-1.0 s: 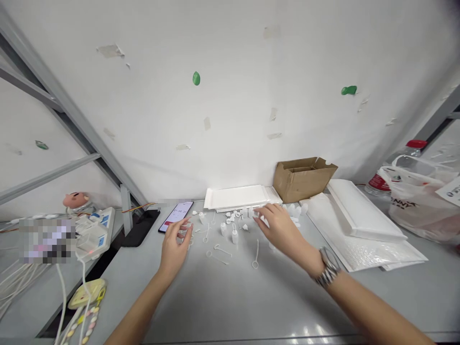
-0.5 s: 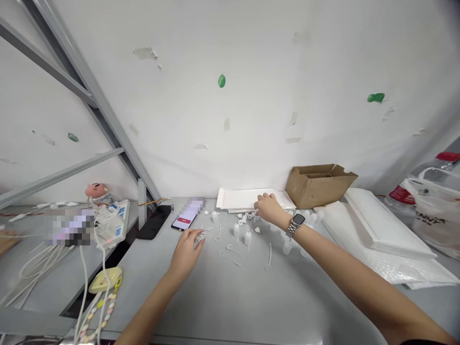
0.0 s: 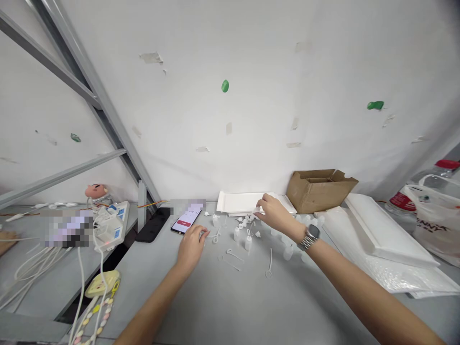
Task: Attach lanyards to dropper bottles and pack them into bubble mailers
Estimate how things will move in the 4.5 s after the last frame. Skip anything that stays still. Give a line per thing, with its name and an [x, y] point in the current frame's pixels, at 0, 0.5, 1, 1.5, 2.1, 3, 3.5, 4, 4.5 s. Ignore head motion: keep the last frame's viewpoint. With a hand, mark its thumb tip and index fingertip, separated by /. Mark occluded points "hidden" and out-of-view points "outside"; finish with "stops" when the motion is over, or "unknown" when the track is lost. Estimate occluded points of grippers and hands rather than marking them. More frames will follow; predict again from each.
translucent dropper bottle: hidden [261, 297] [248, 281] [249, 281] [253, 281] [247, 282] [247, 280] [246, 275] [250, 271]
thin white lanyard: [217, 234] [210, 238] [231, 258] [251, 261] [236, 258] [232, 256] [227, 262] [228, 262] [237, 274]
left hand: [208, 232]/[209, 233] [210, 238]/[206, 244] [235, 260]/[233, 274] [239, 263]/[247, 266] [245, 268]/[254, 267] [244, 265]/[252, 270] [240, 265]/[250, 267] [236, 261]/[243, 262] [240, 268]/[249, 259]
right hand: [258, 213]/[259, 209] [264, 303]/[257, 302] [246, 290]/[241, 284] [246, 286]/[241, 282] [254, 293]/[249, 279] [240, 286]/[240, 297] [250, 277]/[251, 301] [248, 279]/[240, 287] [257, 267]/[254, 295]

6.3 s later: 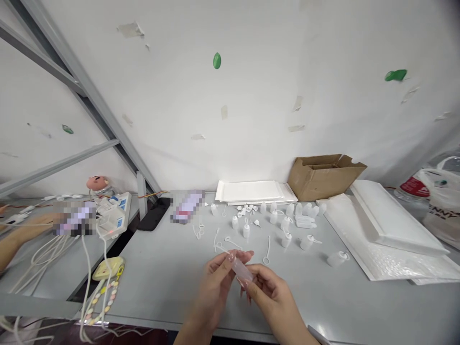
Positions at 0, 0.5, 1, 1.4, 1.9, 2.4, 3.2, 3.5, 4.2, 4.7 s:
translucent dropper bottle: [241, 270] [245, 272] [246, 271] [247, 273] [244, 266] [248, 272] [258, 257] [255, 262] [266, 258] [251, 305]
thin white lanyard: [223, 250] [223, 256] [222, 252] [223, 258] [225, 256] [225, 252] [236, 239] [233, 243] [253, 237] [225, 275]
white needle-tip cap: [206, 204] [206, 204] [206, 204] [206, 204] [206, 204] [206, 204] [206, 204] [206, 204] [209, 241] [235, 284]
left hand: [234, 253]/[244, 258] [239, 260]/[244, 253] [234, 253]/[244, 251] [237, 256]/[240, 246] [247, 264]/[250, 249] [239, 257]/[251, 254] [215, 240]/[215, 223] [207, 206]/[209, 198] [211, 239]/[213, 233] [233, 276]/[236, 270]
right hand: [242, 276]/[238, 279] [244, 274]/[238, 277] [245, 276]/[240, 275] [246, 278]/[239, 277] [252, 270]/[245, 285] [250, 274]/[244, 285] [266, 260]/[257, 270] [262, 265]/[252, 273] [269, 264]/[261, 269] [256, 313]/[250, 317]

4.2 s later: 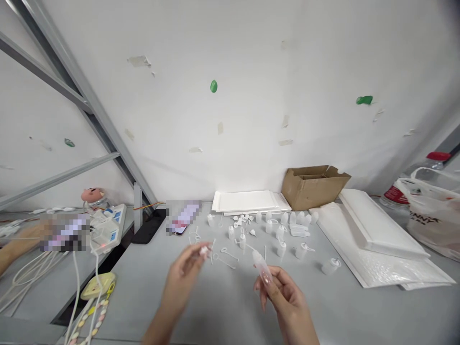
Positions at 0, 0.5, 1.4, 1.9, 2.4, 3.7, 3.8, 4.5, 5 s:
translucent dropper bottle: [262, 267] [247, 317] [252, 341] [246, 335] [249, 336] [257, 324] [256, 323] [257, 340] [264, 323]
thin white lanyard: [249, 246] [221, 287] [218, 319] [235, 325] outside [230, 298] [231, 298] [228, 313] [241, 277]
white needle-tip cap: [205, 251] [231, 294] [237, 332] [230, 334] [230, 336] [224, 326] [228, 336] outside outside
left hand: [207, 250]/[209, 244] [229, 287]/[232, 282] [236, 309]/[240, 304] [231, 313]/[234, 304] [230, 315]/[235, 306] [227, 300]/[237, 290] [231, 305]/[244, 294] [244, 321]/[257, 314] [219, 304]/[223, 275]
right hand: [264, 274]/[258, 280] [252, 325]/[247, 331] outside [258, 331]/outside [258, 338]/outside [269, 323]/outside [268, 325]/[259, 343] outside/[256, 337] [277, 319]/outside

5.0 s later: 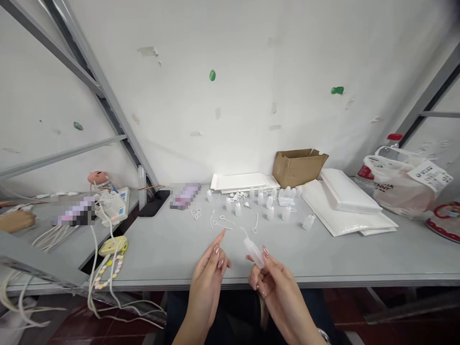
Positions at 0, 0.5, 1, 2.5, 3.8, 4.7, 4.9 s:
translucent dropper bottle: [254, 253] [248, 259] [242, 270] [244, 274] [239, 274] [236, 276] [234, 272]
thin white lanyard: [236, 225] [228, 243] [218, 254] [213, 262] [209, 279] [236, 258] [223, 270]
left hand: [219, 246]/[222, 231] [224, 248]/[228, 248] [228, 261]/[234, 257] [232, 269]/[237, 259] [223, 259]/[232, 257] [223, 258]/[231, 247] [221, 255]/[230, 250]
right hand: [264, 249]/[258, 277] [255, 261]/[246, 271] [249, 281]/[244, 266] [248, 281]/[245, 271] [241, 280]/[239, 273] [239, 267]/[229, 284] [236, 274]/[233, 279]

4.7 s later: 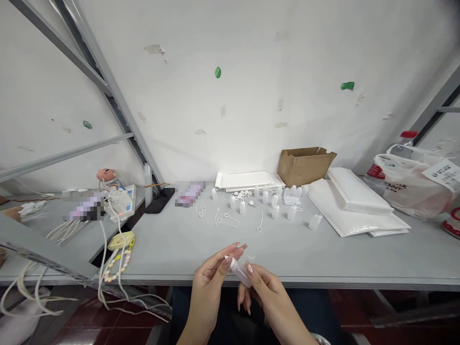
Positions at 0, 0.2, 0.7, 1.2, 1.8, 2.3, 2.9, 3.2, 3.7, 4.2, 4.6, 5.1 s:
translucent dropper bottle: [241, 273] [240, 269] [239, 272] [247, 261] [247, 264] [245, 269] [242, 272] [243, 270] [239, 274] [240, 273] [242, 267] [240, 267]
thin white lanyard: [241, 256] [228, 267] [226, 278] [236, 267] [223, 266] [216, 256] [243, 260] [232, 244] [223, 252] [218, 255] [220, 260] [222, 262]
white needle-tip cap: [231, 263] [229, 260] [230, 261] [234, 251] [234, 254] [231, 258] [232, 261] [233, 261] [229, 267] [230, 264] [232, 259] [231, 259]
left hand: [228, 255]/[236, 245] [227, 253]/[235, 248] [228, 253]/[236, 253] [240, 269]/[241, 266] [220, 257]/[227, 277] [234, 258]/[238, 256] [234, 261]/[240, 259] [214, 241]/[233, 230] [215, 240]/[225, 235] [216, 244]/[220, 235] [221, 246]/[227, 238] [223, 245]/[229, 242]
right hand: [245, 265]/[234, 281] [242, 271]/[238, 276] [239, 274]/[237, 274] [251, 268]/[248, 263] [252, 271]/[249, 264] [247, 274]/[243, 269] [247, 265]/[241, 288] [250, 263]/[240, 286] [246, 264]/[238, 290] [245, 264]/[240, 291] [249, 263]/[242, 284] [248, 265]/[246, 287]

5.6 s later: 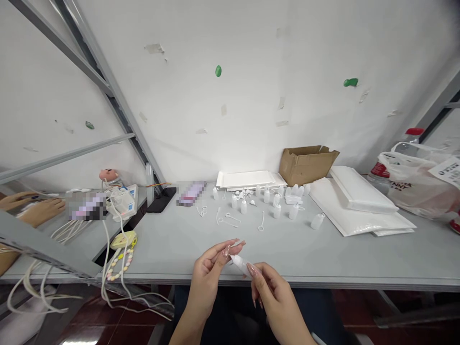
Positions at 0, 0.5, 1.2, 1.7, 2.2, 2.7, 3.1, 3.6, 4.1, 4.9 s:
translucent dropper bottle: [242, 265] [242, 267] [210, 197] [212, 202] [212, 204] [212, 204] [212, 204] [212, 204] [212, 204] hidden
white needle-tip cap: [235, 259] [235, 262] [215, 195] [213, 197] [211, 199] [211, 199] [211, 199] [211, 199] [211, 199] hidden
white bubble mailer: [245, 178] [245, 178] [245, 178] [245, 178] [240, 179] [239, 179] [240, 177] [243, 175] [242, 171] [207, 186]
translucent dropper bottle: [277, 211] [277, 211] [277, 211] [277, 211] [277, 211] [277, 211] [277, 211] [259, 214] [255, 215] hidden
left hand: [230, 248]/[235, 240] [230, 249]/[243, 251] [216, 200]/[216, 197] [215, 201]/[216, 198] [208, 194]/[208, 191] [207, 193]/[210, 192] [207, 194]/[210, 192] [207, 194]/[211, 193] [208, 194]/[212, 193] [209, 201]/[196, 183]
right hand: [249, 267]/[250, 288] [249, 265]/[245, 284] [255, 252]/[241, 255] [261, 230]/[252, 231] [247, 181]/[248, 178] [242, 185]/[242, 181] [242, 183]/[241, 178] [244, 182]/[243, 177] [247, 180]/[245, 176] [230, 197]/[228, 198]

